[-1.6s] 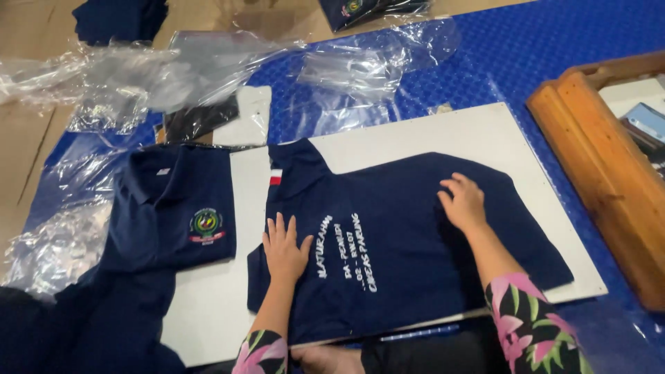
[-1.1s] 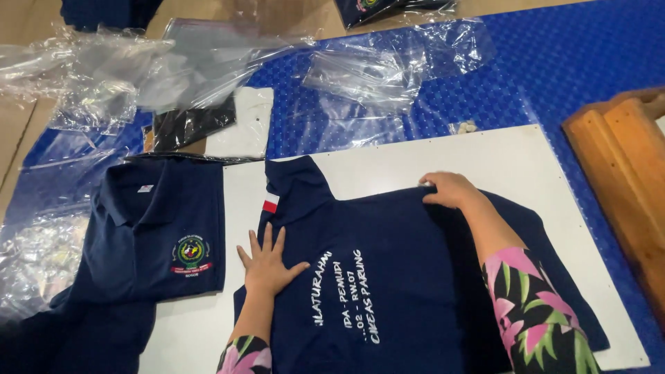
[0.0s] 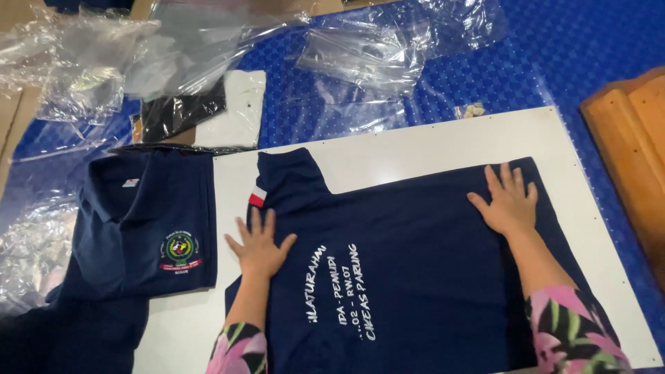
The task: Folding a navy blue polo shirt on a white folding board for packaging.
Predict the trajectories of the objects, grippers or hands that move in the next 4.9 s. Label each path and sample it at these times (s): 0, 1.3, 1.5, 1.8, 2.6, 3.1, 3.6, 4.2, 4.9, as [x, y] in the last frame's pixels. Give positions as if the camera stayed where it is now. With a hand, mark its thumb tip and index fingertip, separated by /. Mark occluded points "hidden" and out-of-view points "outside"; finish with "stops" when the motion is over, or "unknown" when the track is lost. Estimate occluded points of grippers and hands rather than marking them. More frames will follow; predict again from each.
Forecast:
navy blue polo shirt: [405, 275] [396, 298] [395, 299] [390, 299] [408, 306] [410, 306] [406, 304] [415, 291] [399, 299]
left hand: [294, 234]/[270, 211] [240, 276]/[250, 273] [238, 279]/[245, 277] [266, 278]/[257, 284] [276, 293]/[270, 276] [267, 268]/[268, 250] [286, 307]/[282, 271] [271, 264]/[274, 266] [305, 306]/[307, 274]
right hand: [469, 193]/[489, 167] [555, 226]/[539, 227] [560, 230]/[547, 230] [540, 233]/[525, 219] [321, 271]/[320, 260] [337, 328]/[325, 318] [324, 335]/[318, 325] [307, 254]/[317, 247] [483, 250]/[480, 239]

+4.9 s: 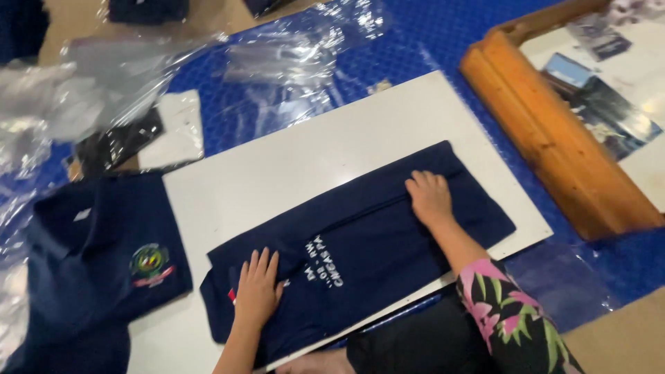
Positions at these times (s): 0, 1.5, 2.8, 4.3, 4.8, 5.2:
left hand: [282, 282]/[277, 253] [262, 260]/[261, 250] [238, 333]/[236, 330] [232, 340]/[232, 336] stops
right hand: [412, 190]/[408, 183] [477, 177]/[478, 166] [439, 252]/[482, 213] [446, 234]/[470, 209] [459, 227]/[442, 213] [464, 226]/[462, 217]

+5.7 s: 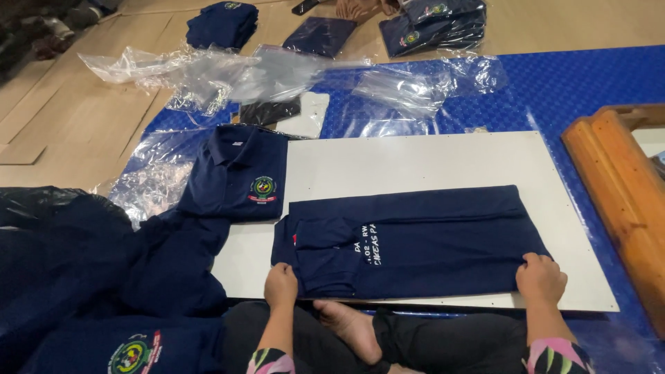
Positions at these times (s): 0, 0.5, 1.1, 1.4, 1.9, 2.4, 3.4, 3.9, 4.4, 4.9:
navy blue polo shirt: [414, 245] [410, 247] [405, 242] [401, 241] [401, 244] [389, 245] [383, 246] stops
left hand: [287, 267]/[289, 268] [431, 263]/[414, 227] [516, 267]/[496, 221] [515, 265]/[495, 212] [520, 255]/[503, 209] [491, 207]/[471, 196] [453, 219]/[445, 205] [447, 235]/[437, 226] [449, 219]/[441, 210] [441, 219]/[434, 203]
right hand: [527, 265]/[525, 257] [542, 263]/[555, 251] [527, 259]/[544, 245] [524, 256]/[534, 247] [522, 257]/[526, 244] [490, 253]/[494, 225] [480, 234]/[481, 223] [462, 251]/[471, 226] [461, 287]/[470, 277] [470, 258]/[471, 260]

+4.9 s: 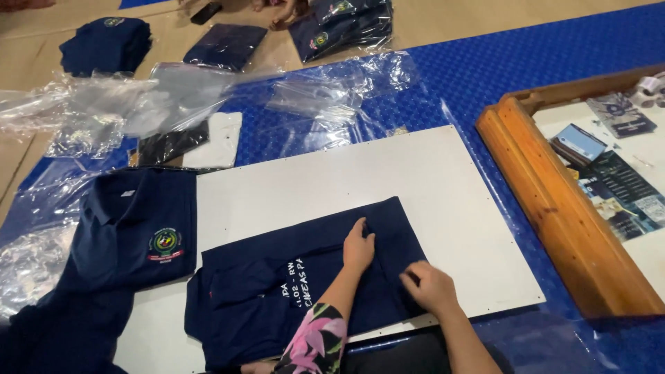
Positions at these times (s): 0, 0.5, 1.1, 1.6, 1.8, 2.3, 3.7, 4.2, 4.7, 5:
navy blue polo shirt: [312, 280] [312, 280] [313, 276] [318, 280] [314, 276] [312, 279] [324, 291] [300, 295] [328, 292] [319, 291]
left hand: [372, 234]/[364, 218] [366, 218]/[363, 219] [392, 248]/[385, 224] [397, 289]/[388, 240] [397, 286]/[390, 236] [408, 266]/[400, 253] [350, 353]/[351, 329] [235, 333]/[232, 326] [265, 286]/[257, 289] [242, 289]/[246, 284]
right hand: [402, 277]/[405, 277] [395, 275]/[397, 250] [404, 247]/[399, 232] [378, 233]/[386, 205] [399, 295]/[401, 258] [429, 292]/[435, 288] [400, 213]/[396, 209] [280, 233]/[285, 226] [348, 247]/[356, 238] [353, 237]/[354, 234]

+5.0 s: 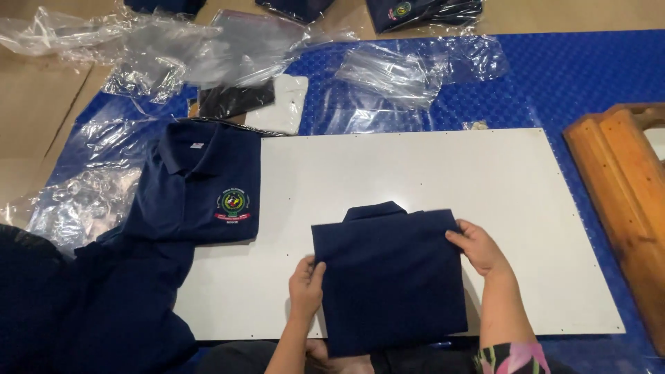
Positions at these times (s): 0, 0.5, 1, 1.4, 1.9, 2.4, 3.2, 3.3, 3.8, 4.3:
navy blue polo shirt: [390, 278] [382, 270] [379, 260] [382, 246] [364, 257] [368, 255] [362, 267] [362, 266] [365, 269] [360, 274]
left hand: [317, 264]/[320, 259] [316, 246]/[316, 244] [321, 235]/[311, 236] [329, 227]/[324, 217] [288, 297]/[299, 286] [307, 292]/[304, 293] [318, 309]/[303, 300] [318, 298]/[305, 300] [317, 306]/[304, 305] [306, 302]/[296, 294]
right hand: [440, 231]/[439, 228] [423, 214]/[424, 209] [413, 219]/[427, 221] [433, 211]/[440, 192] [446, 300]/[435, 299] [430, 285]/[431, 287] [428, 302]/[431, 294] [423, 289]/[429, 291] [435, 295]/[437, 289] [425, 297]/[420, 290]

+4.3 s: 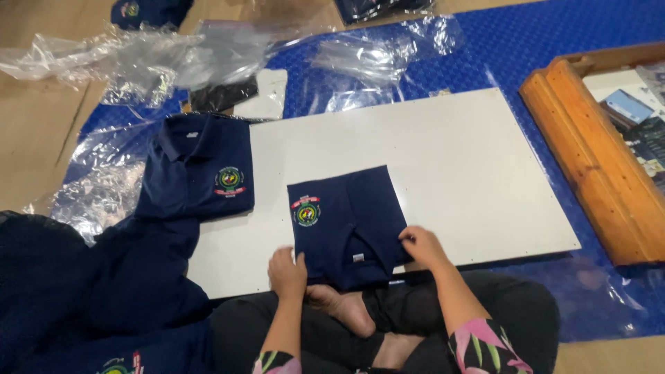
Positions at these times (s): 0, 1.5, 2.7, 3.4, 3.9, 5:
left hand: [301, 255]/[291, 249] [344, 212]/[341, 209] [343, 207]/[341, 207] [344, 210]/[342, 208] [344, 209]/[345, 210] [348, 214]/[348, 211]
right hand: [404, 240]/[400, 235] [354, 208]/[353, 205] [348, 204]/[349, 207] [348, 203]/[348, 205] [348, 206]/[352, 202] [354, 208]/[354, 205]

